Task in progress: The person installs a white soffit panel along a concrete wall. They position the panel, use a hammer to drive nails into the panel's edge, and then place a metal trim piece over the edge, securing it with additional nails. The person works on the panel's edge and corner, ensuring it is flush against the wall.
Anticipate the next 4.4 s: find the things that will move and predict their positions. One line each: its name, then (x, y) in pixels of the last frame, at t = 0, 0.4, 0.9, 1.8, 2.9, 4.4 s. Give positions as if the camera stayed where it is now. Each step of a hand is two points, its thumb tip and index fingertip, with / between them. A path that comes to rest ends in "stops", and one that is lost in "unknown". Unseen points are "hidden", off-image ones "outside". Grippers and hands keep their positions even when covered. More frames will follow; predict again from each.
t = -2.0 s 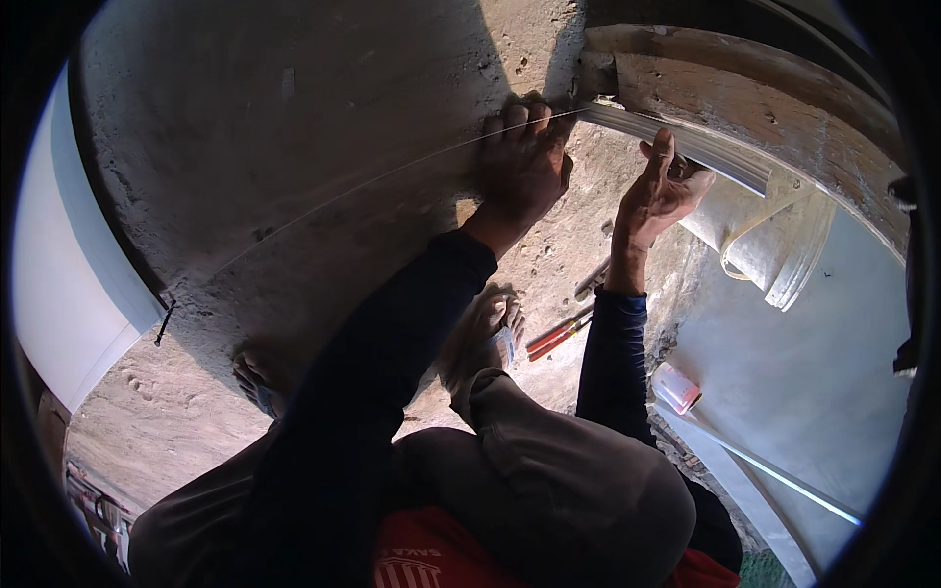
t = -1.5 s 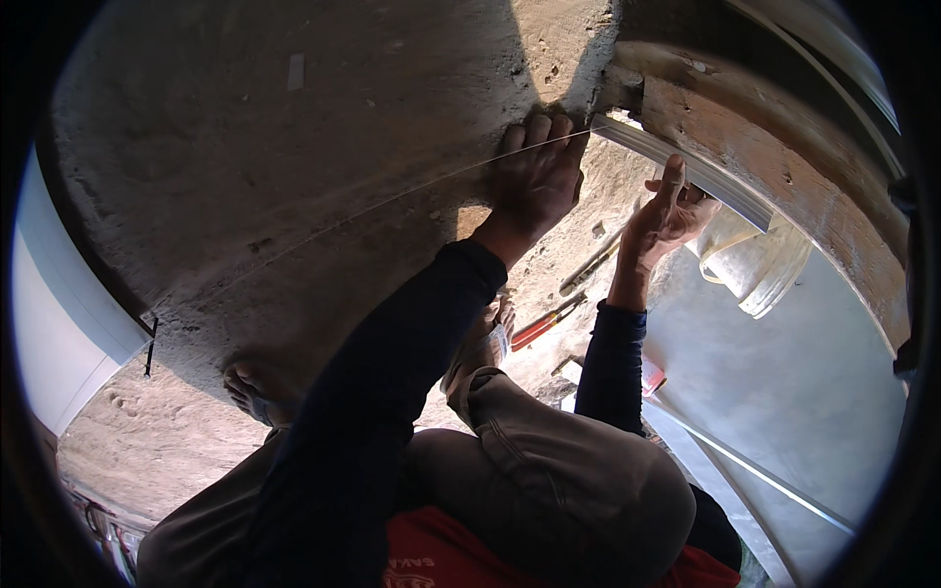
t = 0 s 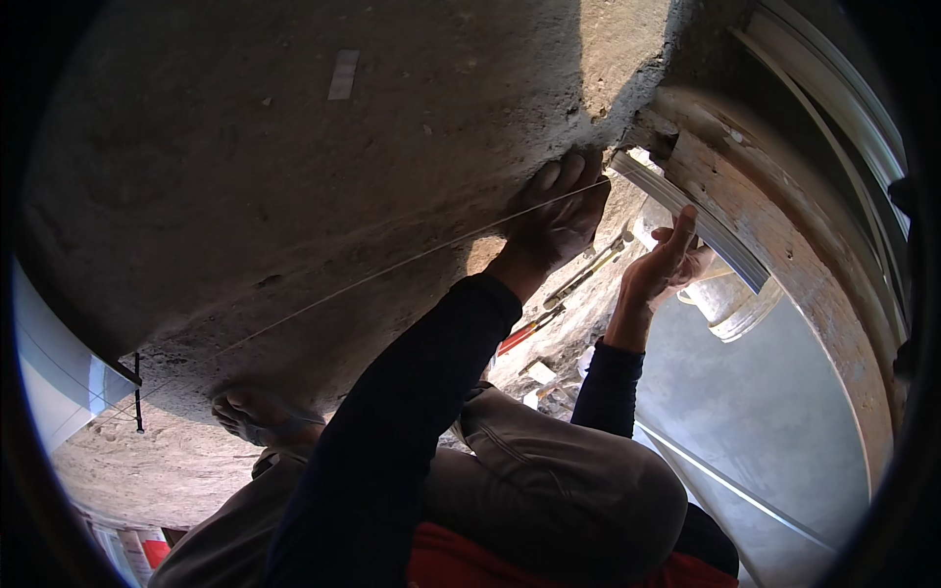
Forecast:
short white metal trim piece: (694, 215) (694, 215) (694, 215) (694, 215) (693, 216) (557, 206)
thin white guide string: (375, 275) (371, 286) (374, 289) (373, 287) (375, 291) (452, 166)
left hand: (597, 198)/(592, 191) (599, 201)/(591, 195) (599, 203)/(591, 197) (600, 203)/(592, 198) (601, 206)/(594, 200) (618, 123)/(590, 94)
right hand: (693, 209)/(692, 215) (691, 207)/(694, 218) (693, 207)/(684, 205) (693, 208)/(685, 200) (689, 202)/(673, 203) (662, 133)/(658, 118)

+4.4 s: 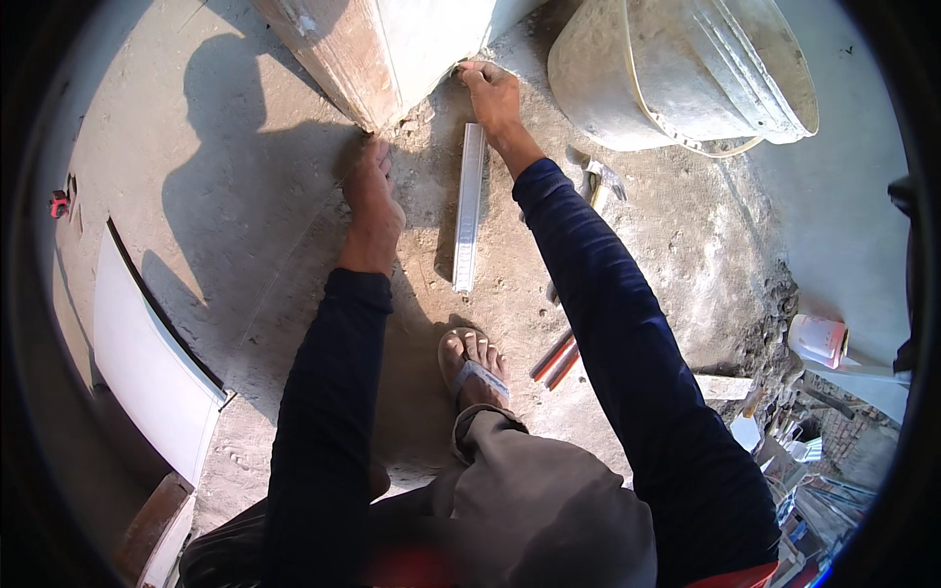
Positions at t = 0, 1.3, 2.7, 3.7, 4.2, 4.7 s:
claw hammer with yellow handle: (597, 203) (597, 203) (597, 203) (562, 207) (496, 138) (485, 144)
thin white guide string: (294, 257) (311, 225) (338, 202) (329, 204) hidden hidden
left hand: (373, 137)/(378, 136) (438, 86)/(440, 87) (447, 65)/(454, 71) (449, 61)/(445, 63) stops
right hand: (466, 73)/(460, 69) (458, 74)/(451, 83) (470, 79)/(472, 86) (574, 185)/(560, 184) (490, 141)/(496, 129) (477, 146)/(485, 134)

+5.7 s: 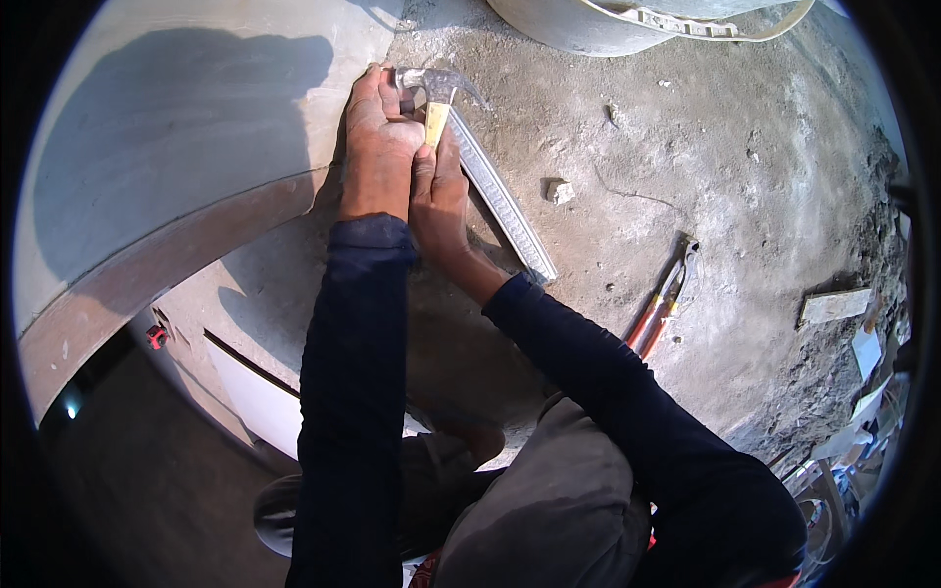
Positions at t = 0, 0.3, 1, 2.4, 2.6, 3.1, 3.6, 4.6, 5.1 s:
claw hammer with yellow handle: (432, 138) (434, 136) (464, 139) (435, 135) (427, 137) (431, 137) (427, 137) (425, 133) (432, 139)
thin white guide string: hidden hidden hidden hidden hidden hidden (375, 89) (357, 291) (357, 291)
left hand: (371, 59)/(384, 60) (372, 59)/(385, 59) (373, 67)/(377, 69) (369, 70)/(375, 71) (373, 69)/(379, 69) (369, 82)/(374, 78) (350, 115)/(373, 103) (369, 233)/(370, 223) (386, 282)/(387, 274)
right hand: (438, 145)/(457, 114) (430, 148)/(444, 123) (438, 148)/(437, 150) (415, 153)/(428, 144) (413, 155)/(427, 145) (414, 154)/(428, 145) (412, 150)/(420, 142) (409, 142)/(416, 143) (414, 142)/(422, 141)

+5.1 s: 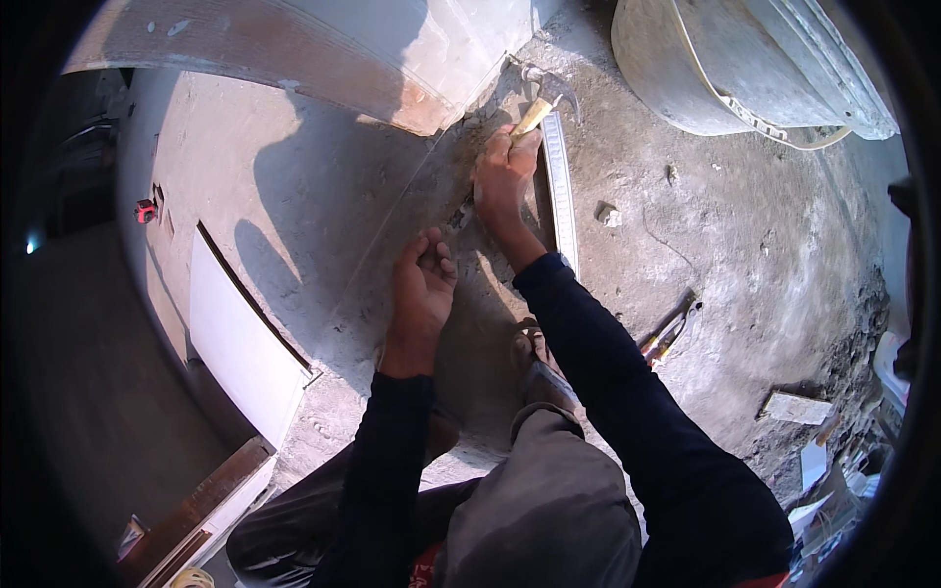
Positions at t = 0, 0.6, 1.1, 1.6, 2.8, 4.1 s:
short white metal trim piece: (560, 196) (560, 196) (554, 186) (457, 129) (462, 124) (486, 123)
claw hammer with yellow handle: (518, 135) (634, 218) (627, 221) stops
left hand: (423, 238)/(424, 232) (479, 244)/(480, 238) (486, 233)/(483, 226) (436, 244)/(433, 236) (452, 255)/(443, 251) unknown
right hand: (504, 129)/(506, 133) (625, 203)/(625, 208) (543, 176)/(569, 165) (439, 125)/(488, 95) (450, 113)/(488, 124) (473, 121)/(501, 118)

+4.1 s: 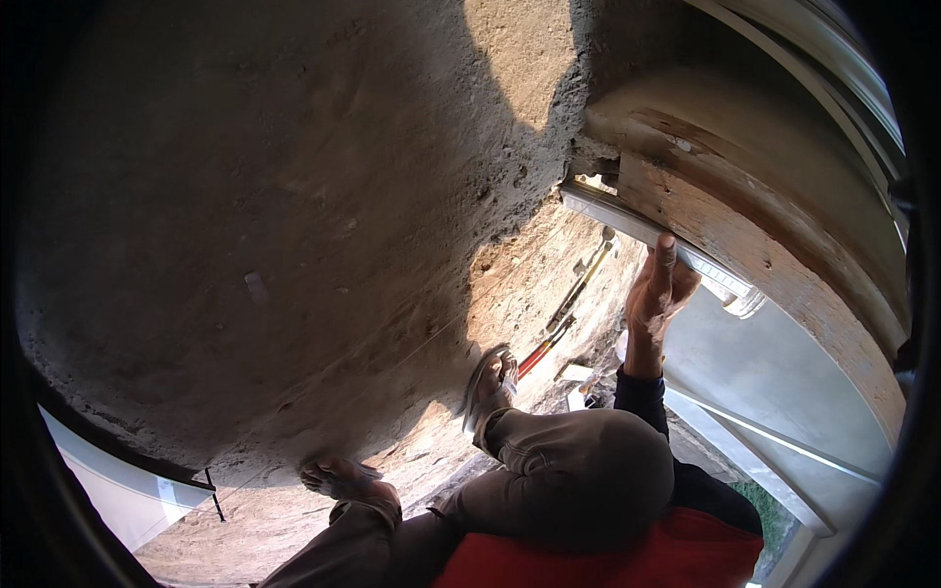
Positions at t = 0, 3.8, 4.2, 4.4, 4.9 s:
short white metal trim piece: (659, 238) (633, 243) (648, 248) (652, 245) (660, 236)
right hand: (667, 241)/(659, 236) (668, 279)/(686, 240) (669, 273)/(664, 244) (675, 265)/(665, 240) (679, 241)/(688, 217)

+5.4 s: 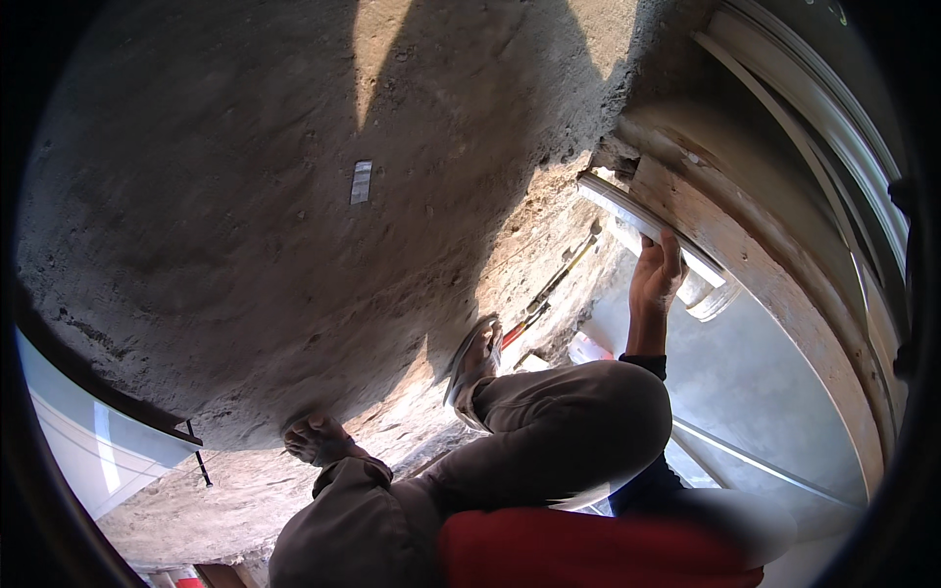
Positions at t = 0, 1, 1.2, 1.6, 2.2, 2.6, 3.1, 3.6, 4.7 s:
left hand: (320, 406)/(300, 406) (445, 422)/(441, 397) (396, 402)/(388, 389) (392, 393)/(388, 382) stops
right hand: (667, 233)/(678, 209) (661, 221)/(658, 210) (663, 220)/(661, 212) (668, 226)/(670, 211) stops

